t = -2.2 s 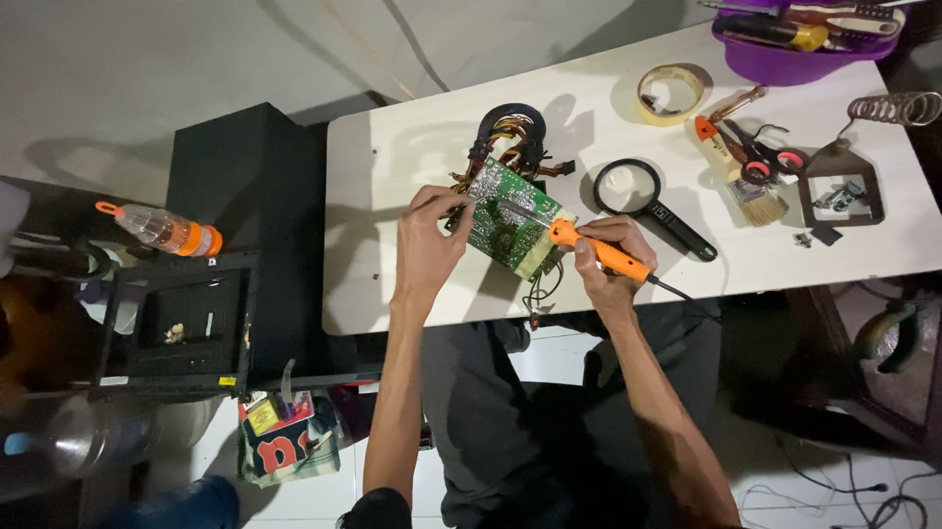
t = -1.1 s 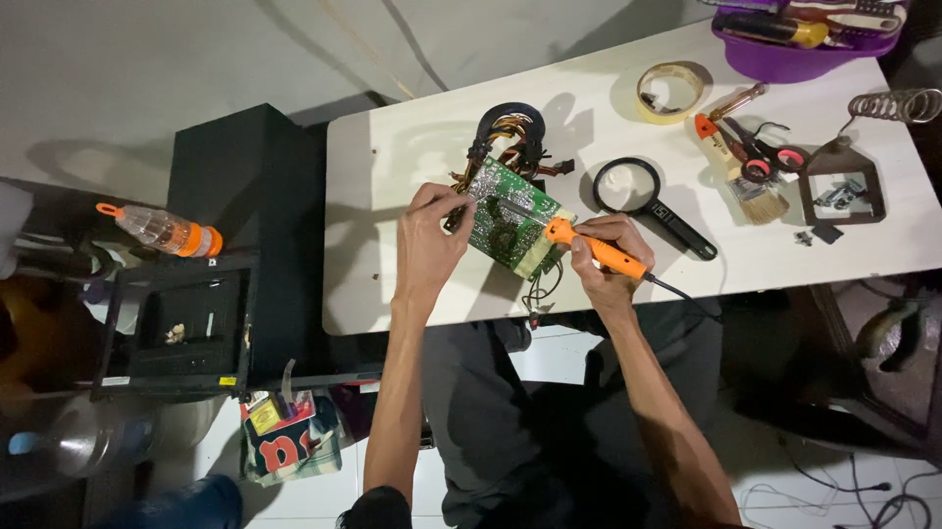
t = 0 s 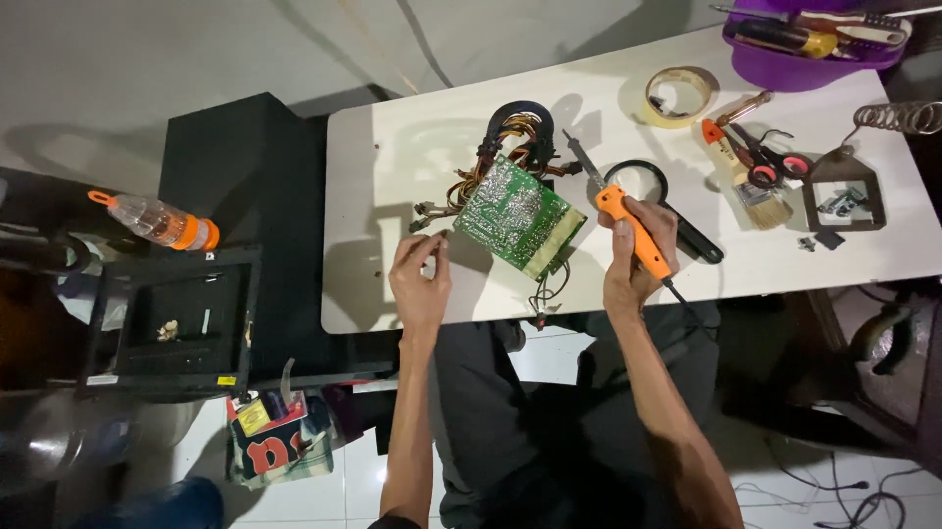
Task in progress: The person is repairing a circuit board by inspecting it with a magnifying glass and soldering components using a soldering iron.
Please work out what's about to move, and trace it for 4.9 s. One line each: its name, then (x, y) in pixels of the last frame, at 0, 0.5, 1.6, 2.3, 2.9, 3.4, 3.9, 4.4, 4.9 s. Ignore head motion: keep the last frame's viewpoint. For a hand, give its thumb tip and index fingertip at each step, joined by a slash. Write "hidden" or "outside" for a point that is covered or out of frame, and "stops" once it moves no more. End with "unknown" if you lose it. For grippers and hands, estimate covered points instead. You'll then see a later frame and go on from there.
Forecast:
orange soldering iron: (617, 210) (606, 211) (686, 187) (630, 209) (576, 226) stops
black magnifying glass: (656, 207) (656, 207) (652, 210) (574, 219) (522, 242) stops
right hand: (627, 221)/(628, 202) (614, 225)/(626, 195) (652, 218)/(657, 204) (577, 237)/(591, 244) (526, 256)/(543, 257) (524, 259)/(545, 256) (528, 260)/(547, 259) (531, 257)/(546, 259) (528, 258)/(545, 267)

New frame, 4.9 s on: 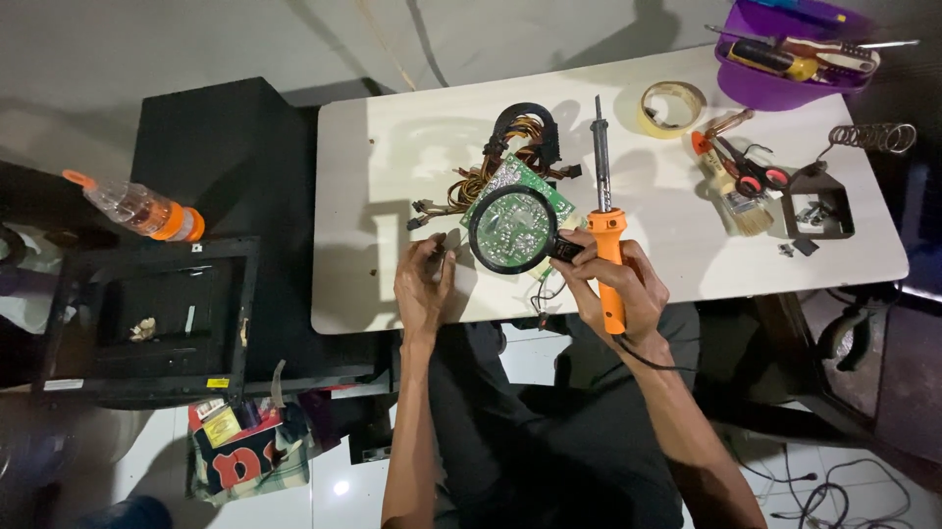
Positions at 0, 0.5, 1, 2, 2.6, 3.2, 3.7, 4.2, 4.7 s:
orange soldering iron: (606, 225) (607, 224) (612, 225) (646, 215) (650, 213) (723, 189) (696, 191) stops
black magnifying glass: (542, 241) (541, 240) (545, 240) (584, 235) (590, 232) (671, 199) (654, 208) stops
left hand: (449, 252)/(444, 237) (449, 252)/(444, 241) (451, 251)/(444, 242) (464, 251)/(454, 247) (463, 247)/(457, 237) (474, 217)/(463, 194) (494, 202)/(482, 191) (499, 204)/(483, 187) (499, 209)/(479, 180)
right hand: (557, 256)/(575, 266) (549, 261)/(572, 266) (551, 260)/(577, 265) (607, 242)/(621, 246) (607, 240)/(623, 244) (675, 213)/(692, 212) (661, 220)/(671, 209) (656, 223)/(666, 215) (663, 218)/(666, 203)

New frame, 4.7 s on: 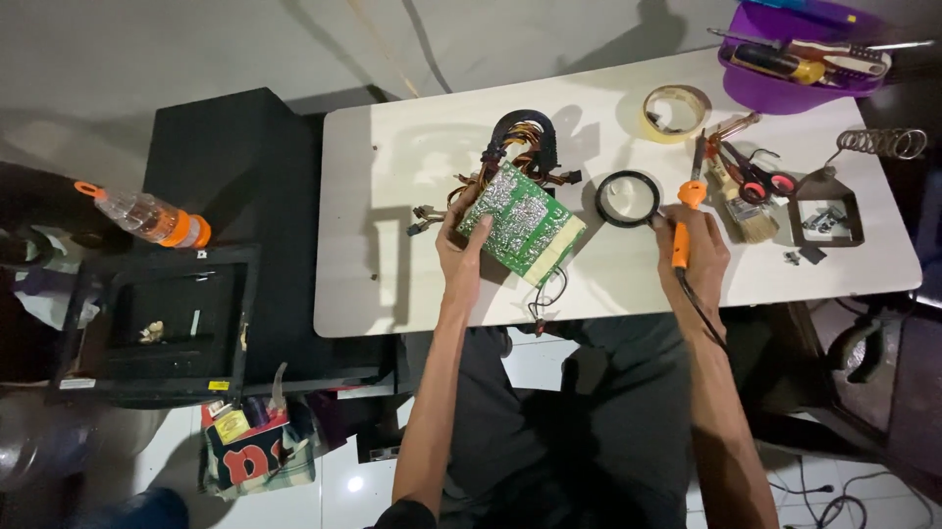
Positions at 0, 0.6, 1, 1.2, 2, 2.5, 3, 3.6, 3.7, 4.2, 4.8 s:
orange soldering iron: (692, 197) (613, 217) (594, 238) (591, 241) (585, 240) stops
right hand: (662, 222)/(665, 208) (646, 223)/(631, 210) (596, 239)/(606, 234) (592, 243)/(602, 239) (585, 242)/(596, 237) stops

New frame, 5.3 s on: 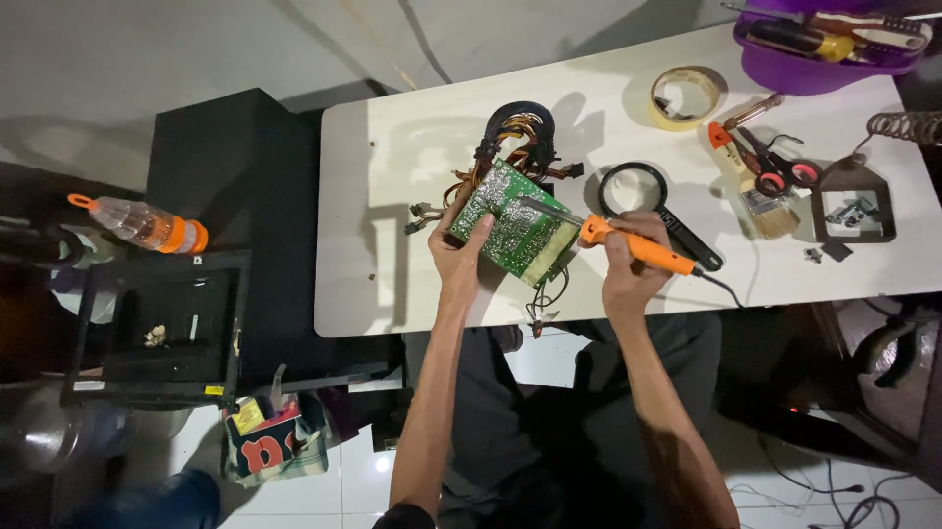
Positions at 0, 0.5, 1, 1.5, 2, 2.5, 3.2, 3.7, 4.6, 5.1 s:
orange soldering iron: (603, 234) (632, 223) (667, 234) (669, 243) outside (737, 374) (587, 245) (579, 257) (583, 255) (570, 260)
right hand: (616, 230)/(619, 229) (659, 229)/(650, 220) (698, 242)/(687, 229) (702, 252)/(690, 238) outside (708, 380)/(731, 361) (586, 242)/(598, 238) (580, 253)/(591, 247) (585, 255)/(596, 250) (568, 262)/(579, 256)

